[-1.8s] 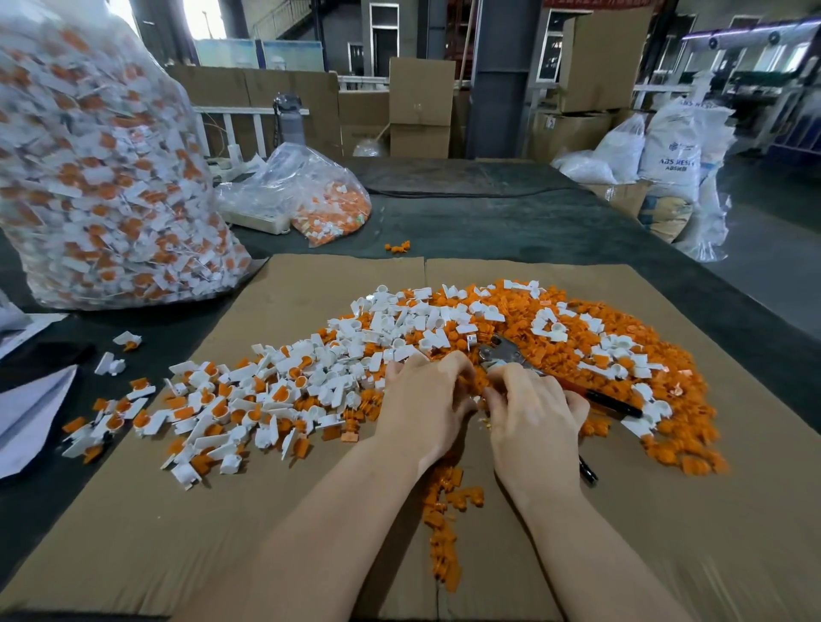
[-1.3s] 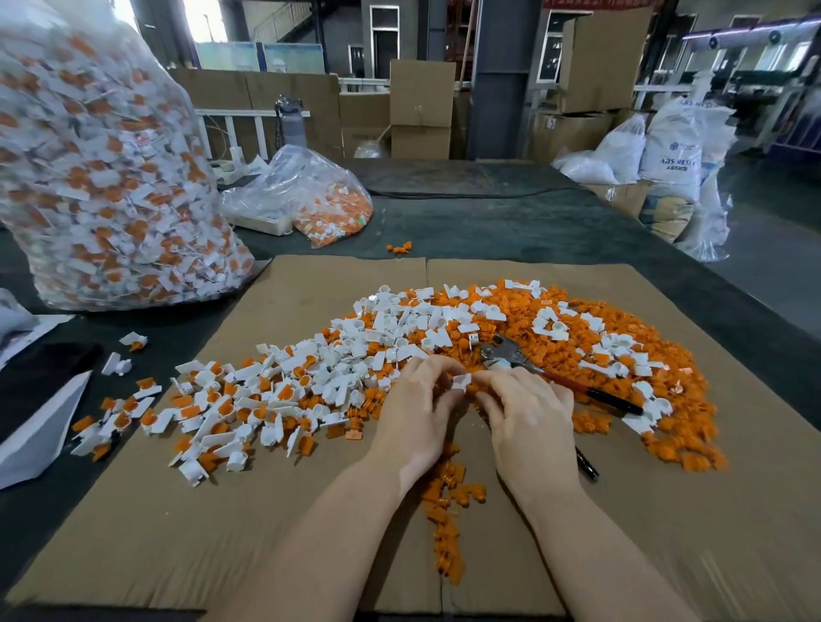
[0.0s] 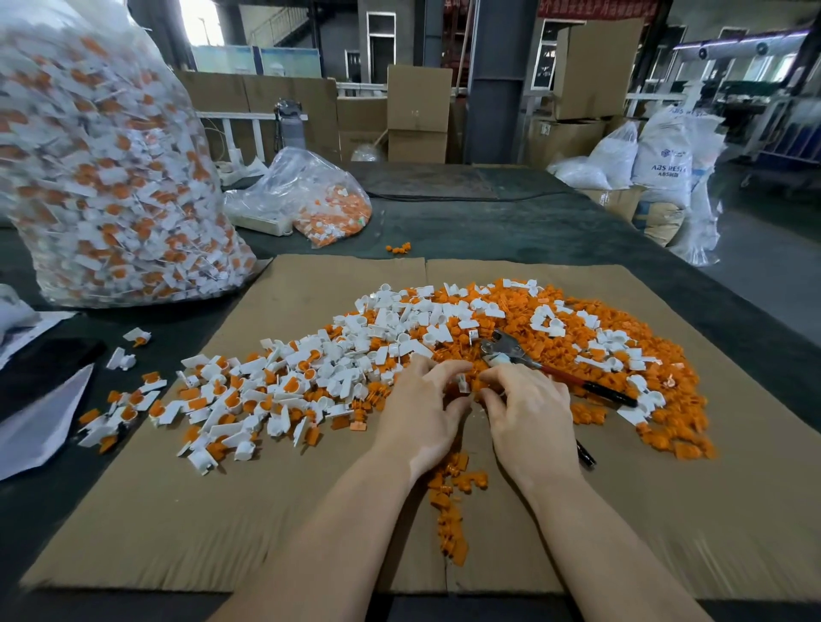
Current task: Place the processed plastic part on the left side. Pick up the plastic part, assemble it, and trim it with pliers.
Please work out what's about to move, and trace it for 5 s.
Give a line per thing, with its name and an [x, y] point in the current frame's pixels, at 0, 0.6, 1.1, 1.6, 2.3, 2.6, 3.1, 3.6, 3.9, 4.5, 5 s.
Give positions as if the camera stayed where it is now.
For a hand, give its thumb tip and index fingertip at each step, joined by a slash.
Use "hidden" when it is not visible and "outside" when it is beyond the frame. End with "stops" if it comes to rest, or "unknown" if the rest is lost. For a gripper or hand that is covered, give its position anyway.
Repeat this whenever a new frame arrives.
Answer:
pliers with red and black handles: [543, 369] [543, 369] [543, 369] [543, 369] [543, 369] [543, 369] [543, 369] [543, 369] [543, 369] [539, 378] [512, 382]
small white plastic clip: [462, 382] [461, 386] [460, 382] [458, 383] [457, 380] [457, 379] [459, 382] [453, 383] [453, 377] [450, 371] [441, 339]
small orange plastic insert: hidden [475, 385] [476, 385] [476, 384] [472, 383] [467, 383] [466, 386] [461, 385] [461, 383] [461, 377] hidden
left hand: [472, 387]/[475, 354] [462, 376]/[466, 369] [457, 375]/[464, 369] [467, 374]/[468, 369] [456, 371]/[458, 373] [460, 377]/[462, 372] [460, 377]/[465, 376] [448, 370]/[457, 367] [457, 371]/[459, 367] [457, 369]/[451, 365] [443, 344]/[443, 348]
right hand: [485, 395]/[481, 386] [484, 394]/[480, 387] [485, 391]/[479, 386] [482, 386]/[482, 383] [479, 383]/[483, 392] [476, 385]/[484, 398] [470, 391]/[479, 406] [464, 391]/[457, 368] [465, 391]/[459, 372] [524, 384]/[554, 374] [496, 366]/[509, 404]

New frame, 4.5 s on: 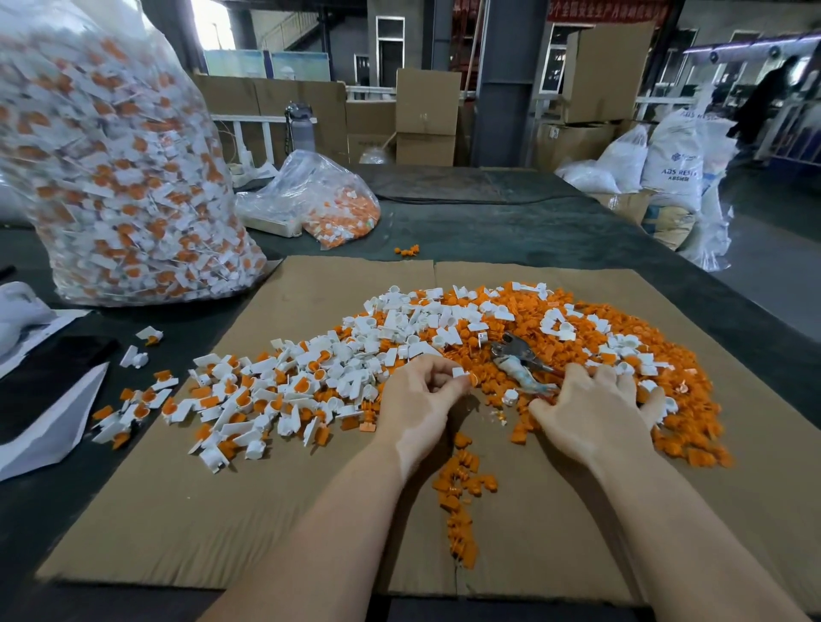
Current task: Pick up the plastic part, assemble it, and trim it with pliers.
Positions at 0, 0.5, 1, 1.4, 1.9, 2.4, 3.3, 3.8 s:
pliers with red and black handles: [549, 382] [523, 385] [511, 400] [517, 396] [552, 375] stops
small white plastic clip: [459, 373] [451, 342] [445, 342] [448, 343] [454, 368] [453, 368] [458, 377] [434, 351]
left hand: [466, 371]/[461, 368] [453, 346]/[453, 351] [443, 352]/[441, 351] [447, 351]/[450, 353] [447, 360]/[454, 348] [450, 362]/[454, 361] [452, 365]/[459, 366] [427, 345]/[436, 338]
right hand: [534, 388]/[564, 378] [507, 369]/[520, 407] [487, 370]/[497, 419] [485, 372]/[506, 409] [524, 373]/[558, 361] [498, 380]/[496, 373] [468, 389]/[463, 377] [509, 380]/[505, 372]

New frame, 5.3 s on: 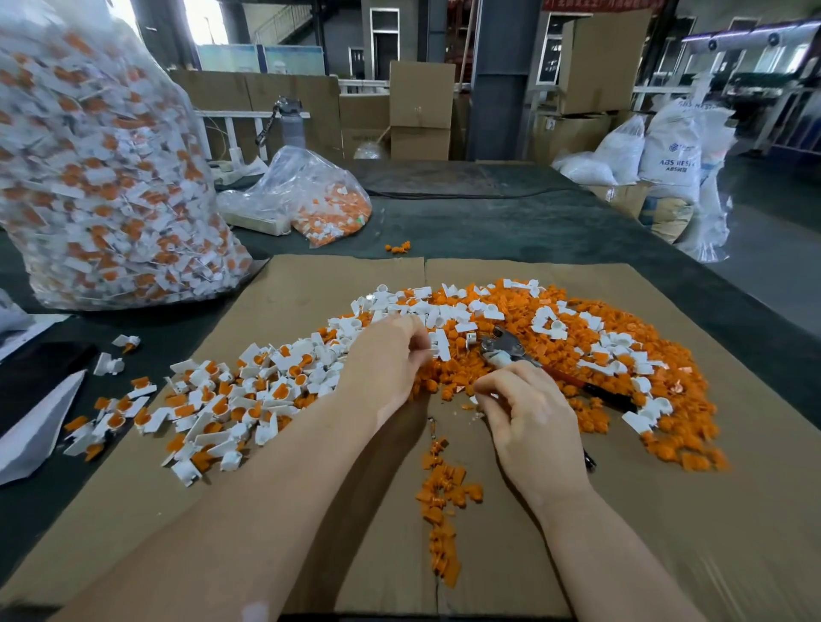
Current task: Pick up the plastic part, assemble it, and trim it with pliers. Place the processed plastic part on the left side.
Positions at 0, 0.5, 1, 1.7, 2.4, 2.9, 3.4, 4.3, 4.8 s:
pliers with red and black handles: [543, 372] [543, 372] [543, 372] [543, 372] [540, 375] [537, 375] [501, 402] [499, 399] [544, 381]
small white plastic clip: hidden [461, 380] [467, 388] [456, 384] [451, 374] [447, 366] [436, 340] [434, 343] [446, 376]
small orange plastic insert: hidden [480, 386] [474, 387] [465, 388] [462, 380] [457, 371] hidden hidden hidden
left hand: [431, 341]/[430, 341] [459, 379]/[465, 370] [468, 387]/[472, 387] [455, 380]/[468, 367] [459, 376]/[459, 365] [450, 364]/[449, 353] [434, 350]/[432, 342] [430, 356]/[431, 347] [439, 364]/[447, 349]
right hand: [483, 397]/[477, 391] [477, 384]/[479, 393] [475, 401]/[489, 417] [466, 395]/[460, 373] [504, 367]/[528, 341] [512, 369]/[547, 368] [493, 397]/[496, 427] [462, 393]/[493, 400] [508, 376]/[550, 364]

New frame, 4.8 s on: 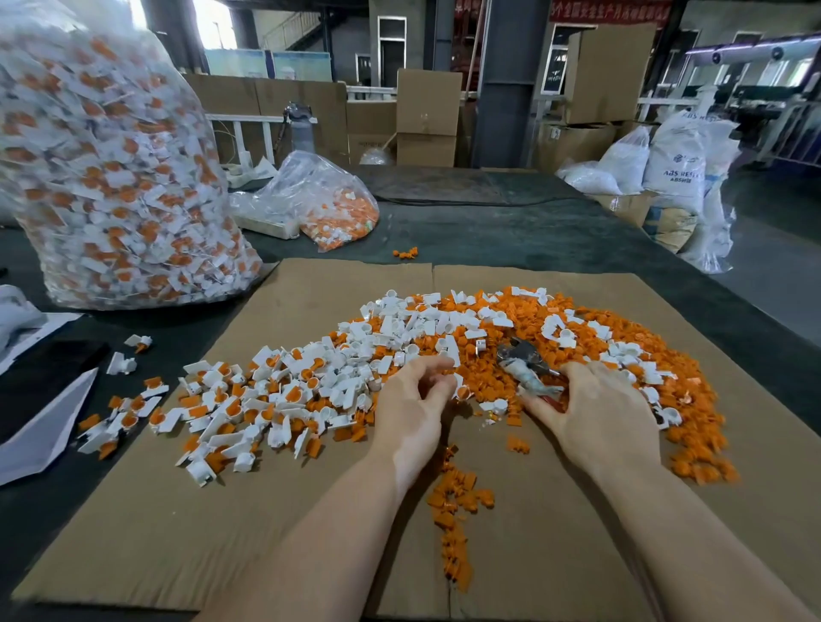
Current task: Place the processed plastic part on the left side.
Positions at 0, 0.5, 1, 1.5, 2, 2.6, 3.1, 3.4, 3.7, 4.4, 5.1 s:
small white plastic clip: [457, 382] [462, 390] [467, 394] [470, 396] hidden hidden hidden hidden hidden hidden hidden
small white plastic clip: hidden hidden hidden hidden hidden [407, 370] [474, 386] [467, 387] [468, 389] [476, 399] [473, 396]
left hand: [450, 370]/[458, 355] [457, 376]/[462, 368] [490, 405]/[486, 381] [487, 413]/[477, 378] [361, 333]/[370, 322] [420, 365]/[427, 358] [477, 386]/[474, 390] [468, 382]/[465, 389] [472, 385]/[467, 388] [478, 393]/[476, 391] [479, 393]/[478, 396]
right hand: [518, 383]/[559, 372] [481, 400]/[475, 381] [483, 401]/[477, 396] [482, 410]/[476, 406] [525, 396]/[521, 389] [497, 419]/[510, 411] [498, 402]/[507, 393] [505, 428]/[513, 430] [485, 425]/[489, 415] [502, 393]/[496, 392] [487, 401]/[496, 411]

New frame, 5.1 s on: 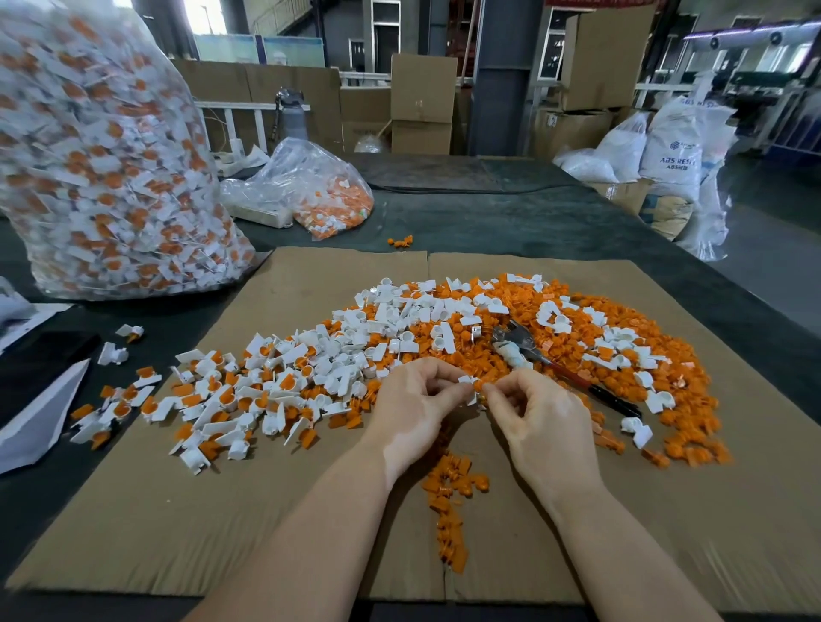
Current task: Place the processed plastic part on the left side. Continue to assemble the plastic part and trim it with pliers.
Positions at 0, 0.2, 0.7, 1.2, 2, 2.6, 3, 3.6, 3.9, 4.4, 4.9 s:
pliers with red and black handles: [550, 367] [550, 367] [550, 367] [550, 367] [545, 371] [525, 368] [505, 387] [510, 390] [539, 372] stops
small white plastic clip: [468, 382] [469, 384] [462, 380] [463, 377] [457, 374] [445, 331] [438, 333] [441, 333] [447, 359] [453, 369] hidden
small orange plastic insert: [480, 386] [479, 387] [472, 382] [472, 383] [469, 381] hidden hidden hidden [454, 366] [457, 378] hidden
left hand: [474, 379]/[473, 381] [473, 382]/[473, 386] [463, 369]/[470, 369] [470, 370]/[474, 374] [468, 371]/[467, 371] [449, 332]/[449, 336] [436, 336]/[438, 341] [442, 338]/[447, 346] [444, 351]/[447, 338] [448, 357]/[453, 357] [397, 330]/[400, 327]
right hand: [482, 386]/[491, 397] [481, 394]/[495, 409] [470, 393]/[479, 387] [475, 391]/[469, 368] [522, 378]/[558, 364] [497, 363]/[508, 390] [482, 381]/[484, 406] [466, 381]/[491, 397] [492, 373]/[536, 362] [477, 378]/[471, 357] [497, 387]/[488, 379]

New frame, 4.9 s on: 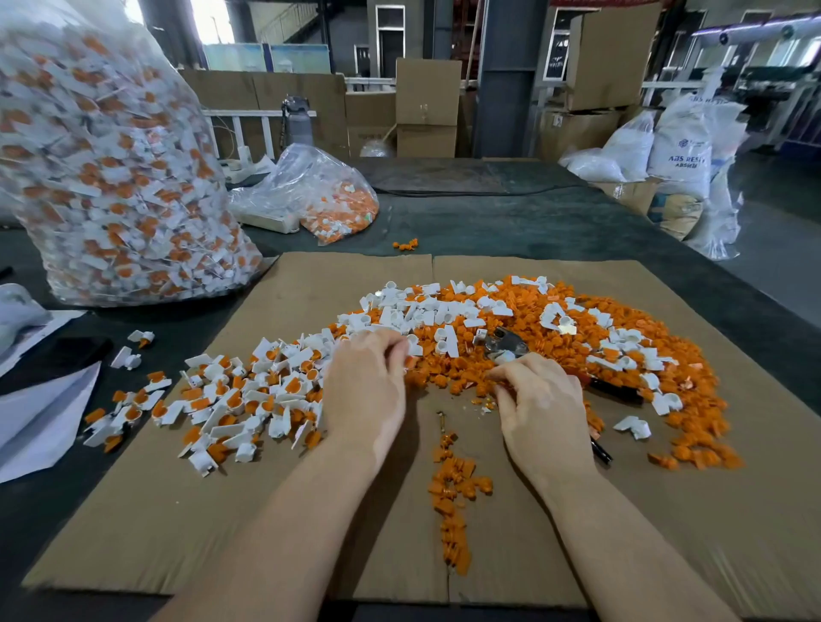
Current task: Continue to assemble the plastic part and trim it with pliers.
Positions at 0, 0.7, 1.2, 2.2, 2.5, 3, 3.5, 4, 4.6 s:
left hand: [401, 333]/[403, 331] [403, 343]/[410, 333] [409, 341]/[422, 327] [462, 357]/[466, 347] [463, 377]/[454, 349] [466, 379]/[460, 362] [466, 381]/[463, 362] [465, 382]/[466, 375] [461, 378]/[466, 375]
right hand: [501, 389]/[493, 381] [488, 401]/[486, 394] [484, 399]/[484, 395] [490, 391]/[482, 388] [490, 386]/[485, 377] [483, 390]/[488, 390] [482, 389]/[489, 394] [479, 396]/[492, 413] [469, 394]/[479, 406]

